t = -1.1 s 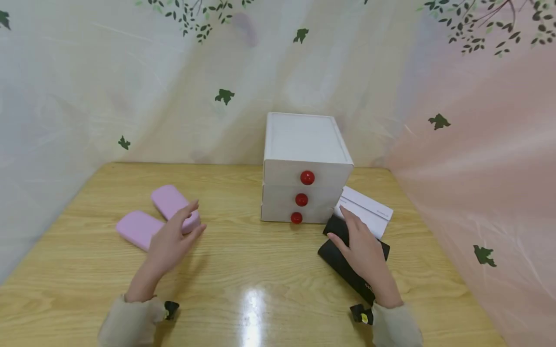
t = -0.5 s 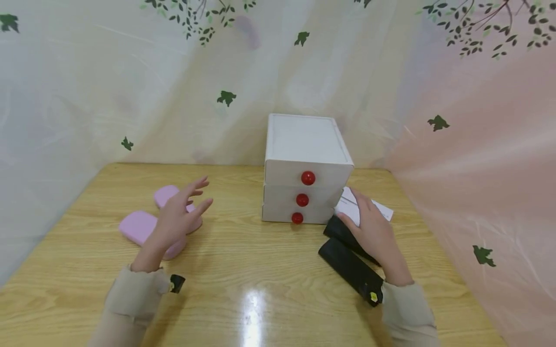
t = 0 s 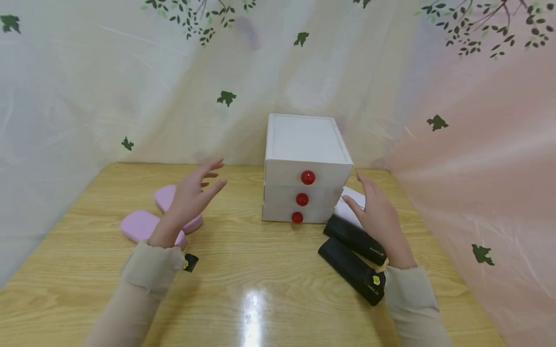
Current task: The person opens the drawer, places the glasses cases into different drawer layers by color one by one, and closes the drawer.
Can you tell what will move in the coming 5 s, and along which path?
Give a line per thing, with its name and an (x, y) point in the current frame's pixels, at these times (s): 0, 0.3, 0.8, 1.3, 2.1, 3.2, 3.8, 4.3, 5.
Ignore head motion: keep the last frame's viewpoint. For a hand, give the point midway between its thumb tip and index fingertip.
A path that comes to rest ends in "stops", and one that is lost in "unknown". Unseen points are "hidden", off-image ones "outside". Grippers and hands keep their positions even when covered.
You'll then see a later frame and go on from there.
white three-drawer cabinet: (307, 161) (307, 161) (307, 161) (307, 161) (304, 161) (276, 164) (268, 163) stops
white drawer with red knob: (308, 174) (308, 174) (308, 174) (308, 174) (306, 174) (278, 178) (269, 177) stops
left hand: (226, 170) (242, 167) (261, 166) (266, 165) (266, 166) (236, 171) (227, 169) (226, 168) (231, 160)
right hand: (352, 185) (350, 179) (346, 179) (344, 178) (340, 178) unknown

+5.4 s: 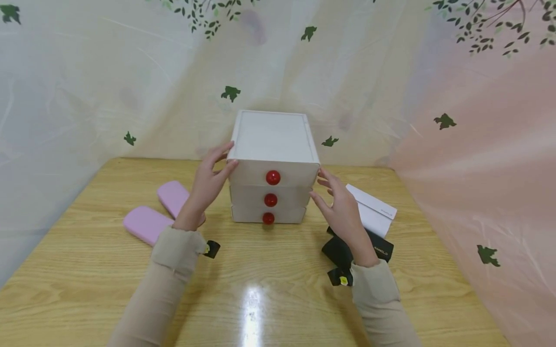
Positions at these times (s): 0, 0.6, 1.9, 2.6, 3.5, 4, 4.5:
left hand: (237, 151) (240, 141) stops
right hand: (315, 181) (316, 181) (301, 186) (286, 185) (277, 179) (272, 178) (272, 180)

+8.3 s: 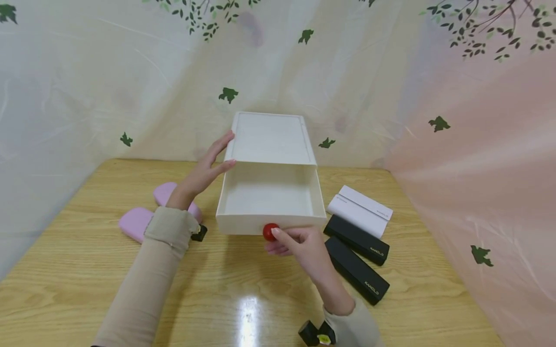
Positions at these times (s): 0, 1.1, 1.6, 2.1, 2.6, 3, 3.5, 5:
right hand: (271, 234) (274, 238) (275, 239) (291, 243) (315, 244) (332, 243) (339, 250) (349, 265)

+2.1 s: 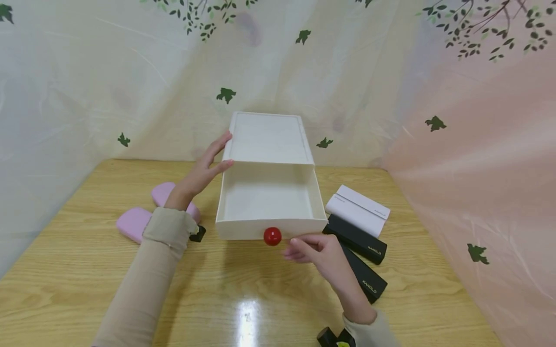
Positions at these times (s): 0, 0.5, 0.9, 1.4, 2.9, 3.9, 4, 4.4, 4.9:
black glasses case: (359, 270) (359, 270) (359, 270) (359, 270) (349, 268) (362, 221) (363, 214) (354, 196) (315, 180)
right hand: (289, 242) (313, 243) (330, 242) (337, 250) (347, 264) (365, 220) (368, 214) (363, 196) (329, 182)

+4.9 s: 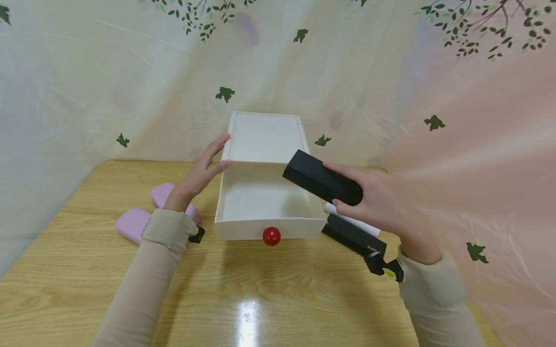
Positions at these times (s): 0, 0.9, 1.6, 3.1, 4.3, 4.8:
black glasses case: (323, 180) (270, 179) (264, 190) (267, 179) stops
right hand: (331, 182) (278, 180) (269, 190) (269, 182) (277, 180) (293, 182)

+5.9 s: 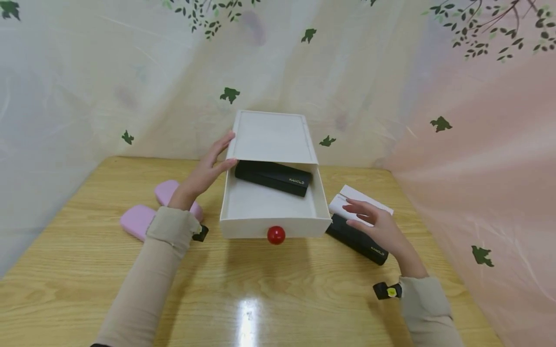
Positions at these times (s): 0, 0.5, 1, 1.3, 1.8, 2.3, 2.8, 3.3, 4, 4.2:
black glasses case: (357, 239) (357, 239) (357, 239) (356, 239) (356, 240) (355, 240) (356, 240) (361, 229) (366, 203) (365, 199)
right hand: (346, 210) (358, 224) (362, 232) (360, 236) (360, 238) (361, 240) (361, 241) (367, 232) (375, 207) (376, 202)

